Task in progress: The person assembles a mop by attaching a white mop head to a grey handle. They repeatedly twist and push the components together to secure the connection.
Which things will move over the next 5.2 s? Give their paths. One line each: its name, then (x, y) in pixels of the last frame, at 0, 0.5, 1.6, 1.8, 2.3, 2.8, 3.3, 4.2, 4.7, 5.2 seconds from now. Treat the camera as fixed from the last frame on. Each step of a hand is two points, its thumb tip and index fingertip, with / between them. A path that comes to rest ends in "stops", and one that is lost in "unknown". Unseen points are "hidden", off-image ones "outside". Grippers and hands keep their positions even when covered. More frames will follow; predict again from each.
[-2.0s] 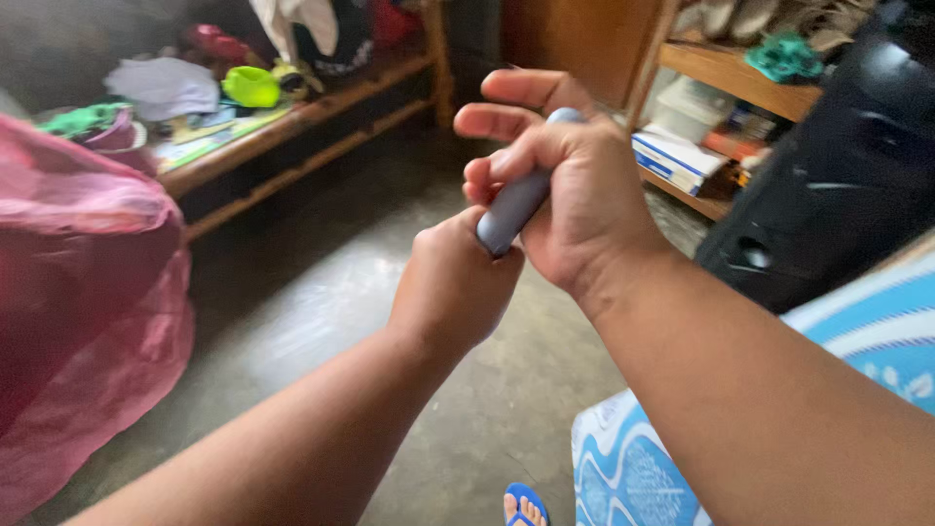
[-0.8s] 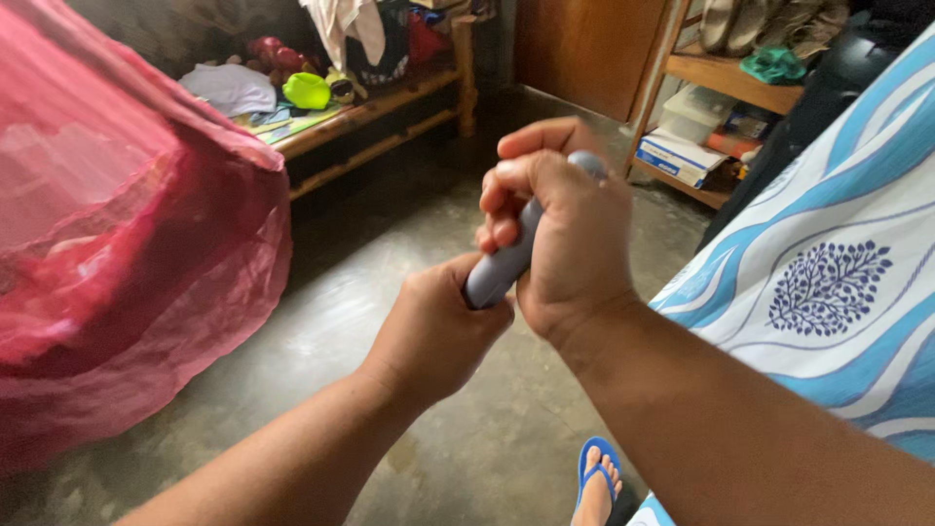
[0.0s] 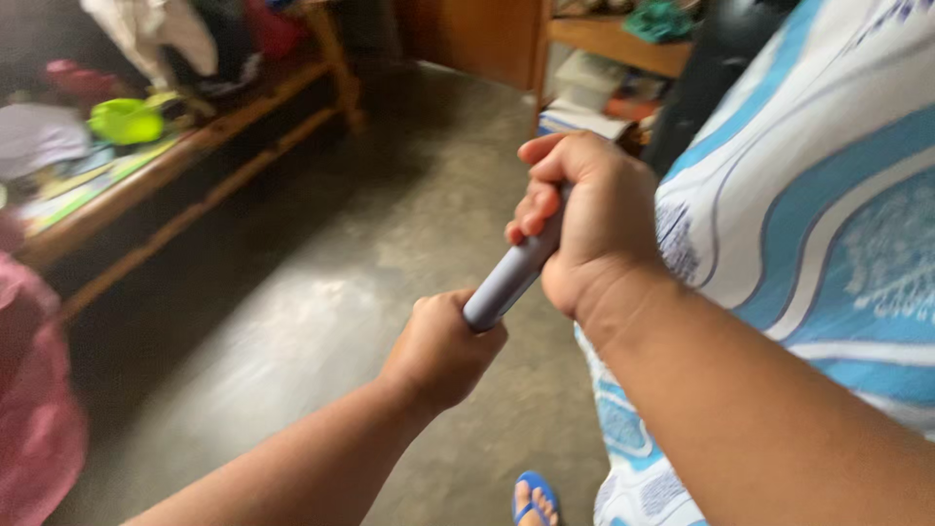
mop with grey handle: (508, 279) (570, 239) outside outside (540, 289) (647, 263) (310, 481) (211, 406) (303, 300) (285, 430)
left hand: (493, 325)/(487, 328) (554, 289)/(542, 295) outside outside (513, 330)/(514, 322) (578, 296)/(562, 287) (373, 441)/(386, 402) (339, 393)/(331, 364) (384, 310)/(390, 292) (362, 422)/(371, 383)
right hand: (545, 161)/(536, 151) (625, 125)/(622, 120) outside (253, 489)/(234, 489) (600, 193)/(601, 187) (768, 205)/(768, 199) outside (107, 468)/(94, 468) (268, 315)/(249, 322) (235, 472)/(202, 452)

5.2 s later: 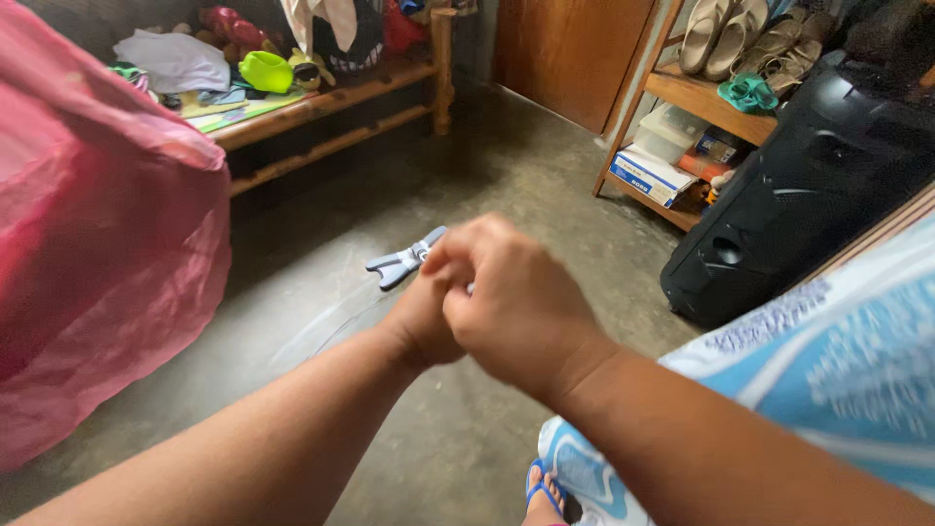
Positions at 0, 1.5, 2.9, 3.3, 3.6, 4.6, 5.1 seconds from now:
mop with grey handle: (467, 288) (446, 317) (571, 287) (534, 280) (489, 296) (515, 332) (551, 322)
left hand: (504, 312)/(519, 282) (490, 308)/(485, 279) (576, 330)/(584, 310) (538, 303)/(544, 267) (507, 308)/(519, 287) (534, 363)/(537, 328) (545, 331)/(550, 297)
right hand: (462, 285)/(434, 271) (402, 309)/(358, 309) (503, 281)/(443, 288) (488, 259)/(454, 265) (460, 275)/(446, 283) (385, 373)/(316, 389) (471, 327)/(434, 341)

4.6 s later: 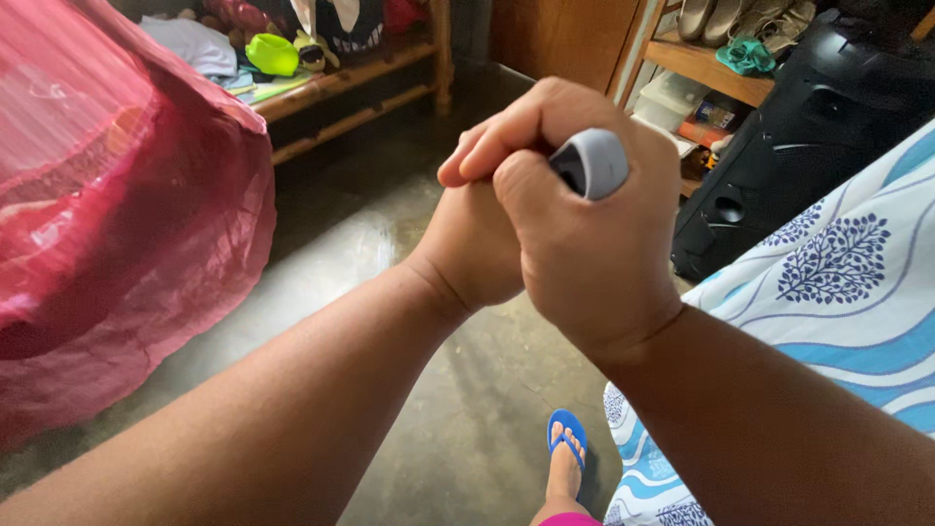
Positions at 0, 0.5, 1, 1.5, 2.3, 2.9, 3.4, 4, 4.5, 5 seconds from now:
mop with grey handle: (592, 164) (600, 197) (507, 204) (590, 100) (520, 120) (504, 141) (558, 114) (513, 126) (465, 162) (453, 185)
left hand: (591, 221)/(593, 194) (586, 227)/(590, 196) (513, 222)/(524, 203) (586, 172)/(597, 142) (524, 142)/(527, 125) (501, 166)/(510, 159) (544, 207)/(542, 168) (512, 182)/(505, 162) (466, 181)/(465, 169) (465, 200)/(476, 169)
right hand: (522, 160)/(481, 167) (550, 179)/(524, 187) (489, 192)/(481, 193) (537, 106)/(505, 99) (495, 101)/(488, 101) (485, 117)/(476, 116) (503, 155)/(462, 163) (458, 138)/(431, 134) (436, 147)/(430, 143) (417, 165)/(414, 159)

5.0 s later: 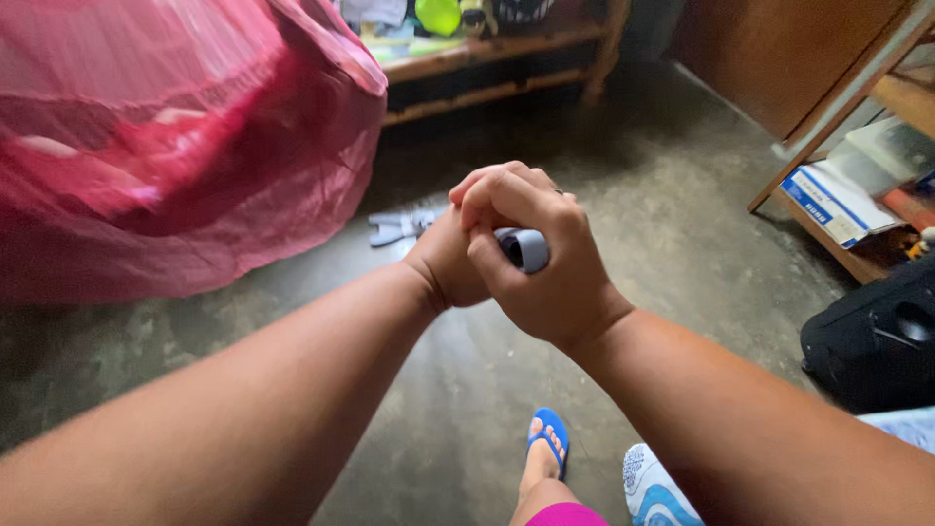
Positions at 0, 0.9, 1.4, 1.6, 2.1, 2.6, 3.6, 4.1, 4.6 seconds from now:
mop with grey handle: (523, 250) (492, 282) (558, 265) (528, 341) (442, 441) (410, 236) (447, 249) (418, 369) (519, 214)
left hand: (538, 261)/(562, 231) (500, 312)/(518, 282) (542, 282)/(548, 268) (534, 341)/(549, 318) (491, 436)/(502, 384) (447, 249)/(444, 214) (489, 305)/(499, 261) (459, 389)/(463, 358) (519, 235)/(517, 206)
right hand: (481, 226)/(476, 222) (360, 323)/(327, 305) (488, 269)/(472, 255) (462, 340)/(461, 330) (297, 512)/(278, 484) (334, 242)/(333, 231) (290, 317)/(256, 309) (196, 453)/(141, 436) (444, 213)/(418, 211)

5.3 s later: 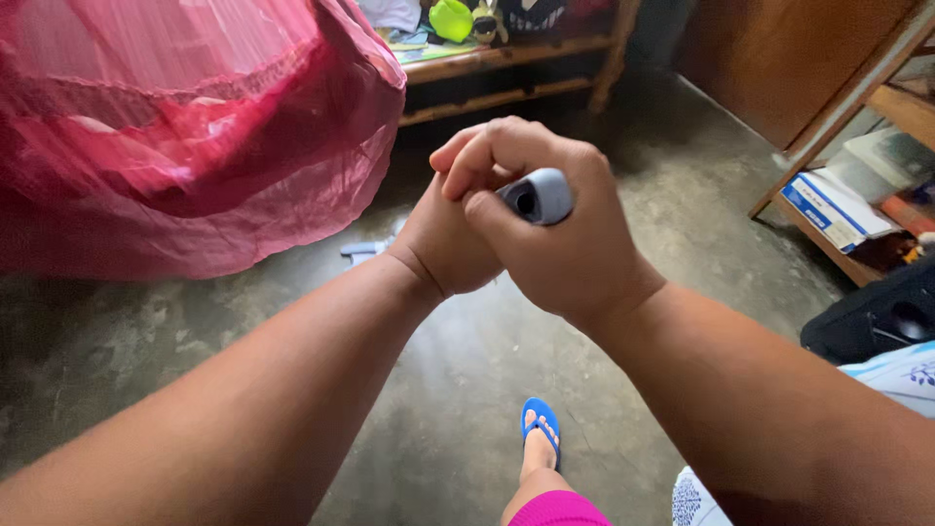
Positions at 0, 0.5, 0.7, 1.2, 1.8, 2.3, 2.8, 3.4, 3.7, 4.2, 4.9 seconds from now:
mop with grey handle: (536, 197) (540, 230) (492, 189) (426, 127) (526, 185) (561, 61) (526, 140) (570, 167) (610, 72) (628, 86) (468, 199)
left hand: (542, 226)/(553, 218) (544, 255)/(551, 228) (506, 211)/(504, 184) (448, 145)/(446, 124) (529, 195)/(534, 184) (551, 160)/(555, 127) (523, 174)/(524, 156) (564, 202)/(578, 185) (587, 162)/(604, 128) (580, 159)/(587, 141) (480, 215)/(496, 189)
right hand: (476, 201)/(461, 196) (453, 229)/(423, 234) (429, 190)/(403, 193) (387, 122)/(373, 110) (446, 183)/(428, 183) (454, 109)/(417, 122) (479, 147)/(457, 143) (514, 176)/(490, 169) (519, 124)/(481, 126) (543, 123)/(503, 115) (439, 197)/(410, 183)

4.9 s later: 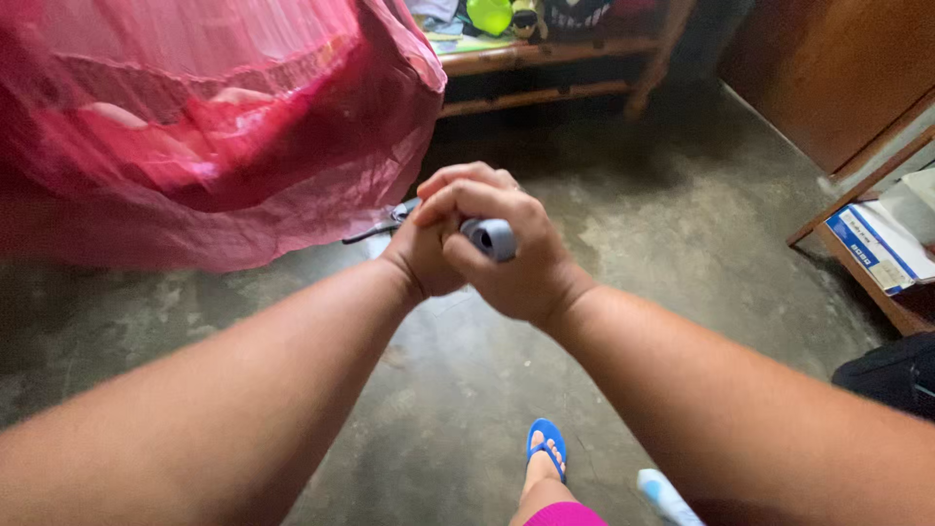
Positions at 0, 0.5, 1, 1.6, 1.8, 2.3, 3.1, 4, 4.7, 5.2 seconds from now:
mop with grey handle: (488, 238) (637, 186) (694, 237) outside outside outside outside outside outside outside
left hand: (499, 250)/(518, 225) (580, 254)/(587, 226) (636, 274)/(641, 244) outside outside outside outside outside outside outside
right hand: (456, 240)/(427, 224) (516, 231)/(460, 234) (600, 260)/(565, 259) outside outside outside outside outside outside outside

